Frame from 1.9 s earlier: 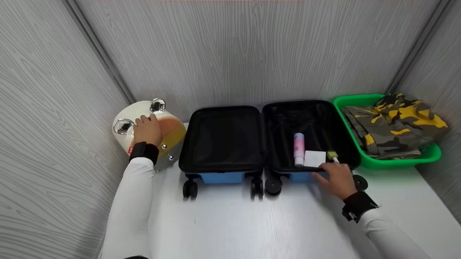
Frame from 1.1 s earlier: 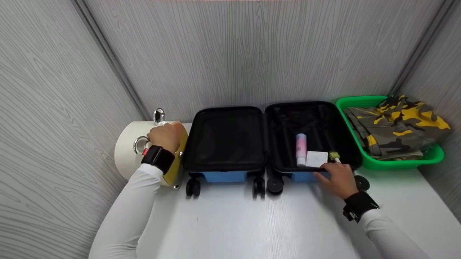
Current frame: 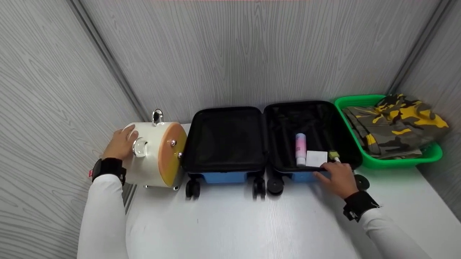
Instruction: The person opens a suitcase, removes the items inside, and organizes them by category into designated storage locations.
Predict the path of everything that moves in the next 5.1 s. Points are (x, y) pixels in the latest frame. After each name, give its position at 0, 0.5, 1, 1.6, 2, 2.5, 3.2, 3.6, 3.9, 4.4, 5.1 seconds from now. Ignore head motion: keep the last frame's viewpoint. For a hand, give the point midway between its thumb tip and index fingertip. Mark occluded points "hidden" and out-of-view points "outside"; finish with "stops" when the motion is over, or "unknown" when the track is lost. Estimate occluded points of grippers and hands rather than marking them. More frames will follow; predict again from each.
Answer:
cream cosmetic organizer with drawers: (153, 154) (150, 160) (148, 165) (150, 167) (146, 179) (143, 189) (146, 208) (151, 221) (165, 222) (200, 207) (217, 206)
left hand: (132, 125) (128, 132) (137, 133) (148, 132) (145, 141) (143, 157) (142, 176) (147, 187) (165, 188) (202, 173) (222, 170)

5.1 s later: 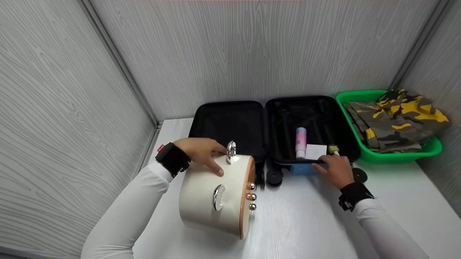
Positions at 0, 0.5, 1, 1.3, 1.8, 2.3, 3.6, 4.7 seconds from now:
right hand: (312, 161) (312, 161) (288, 162) (261, 180) (248, 183) (262, 185) (304, 132) (314, 148)

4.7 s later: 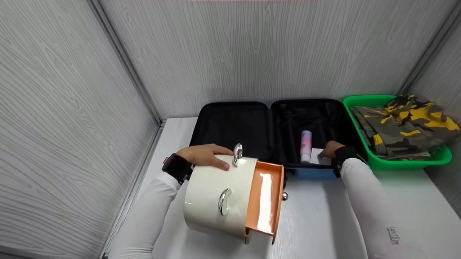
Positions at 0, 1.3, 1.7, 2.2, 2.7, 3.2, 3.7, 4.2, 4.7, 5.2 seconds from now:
small white box: (318, 156) (282, 146) (268, 177) (261, 193) (263, 197) (260, 196) (260, 196) hidden hidden hidden
right hand: (320, 153) (281, 135) (265, 160) (257, 179) (258, 178) (280, 178) (272, 196) (253, 192) (254, 196) (257, 201)

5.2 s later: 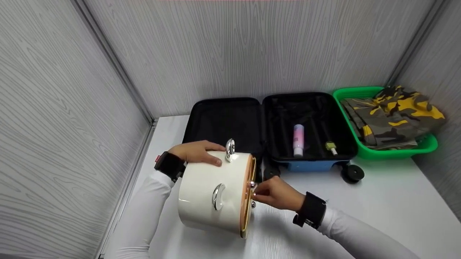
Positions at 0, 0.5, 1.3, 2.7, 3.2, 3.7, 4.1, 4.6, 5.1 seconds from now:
pink spray bottle: (298, 140) (298, 140) (298, 140) (298, 139) (297, 138) (297, 138) (300, 122) (277, 129) (276, 149)
right hand: (251, 196) (268, 198) (275, 196) (299, 124) (296, 130) (294, 136) (294, 121) (277, 128) (279, 147)

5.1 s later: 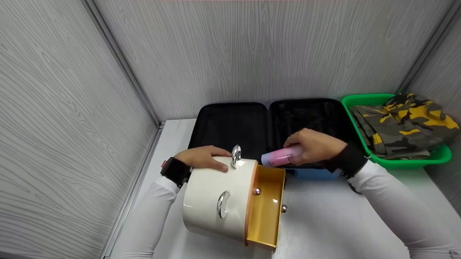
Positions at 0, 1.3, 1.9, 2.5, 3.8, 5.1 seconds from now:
pink spray bottle: (282, 156) (262, 213) (263, 212) (263, 212) hidden hidden
right hand: (286, 154) (262, 194) (273, 187) (279, 208) (255, 211) (279, 215)

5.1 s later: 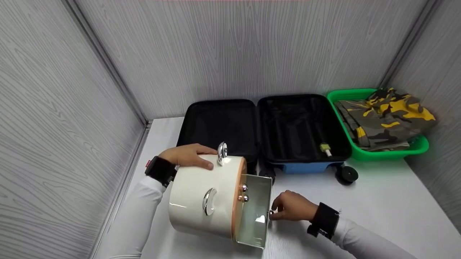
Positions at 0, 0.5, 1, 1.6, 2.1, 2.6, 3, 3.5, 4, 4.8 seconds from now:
small green bottle with white cap: (326, 149) (326, 149) (326, 149) (326, 149) (320, 140) (314, 132) (309, 126) (281, 139) (256, 193) (252, 217)
right hand: (269, 210) (296, 141) (310, 123) (312, 136) (311, 142) unknown

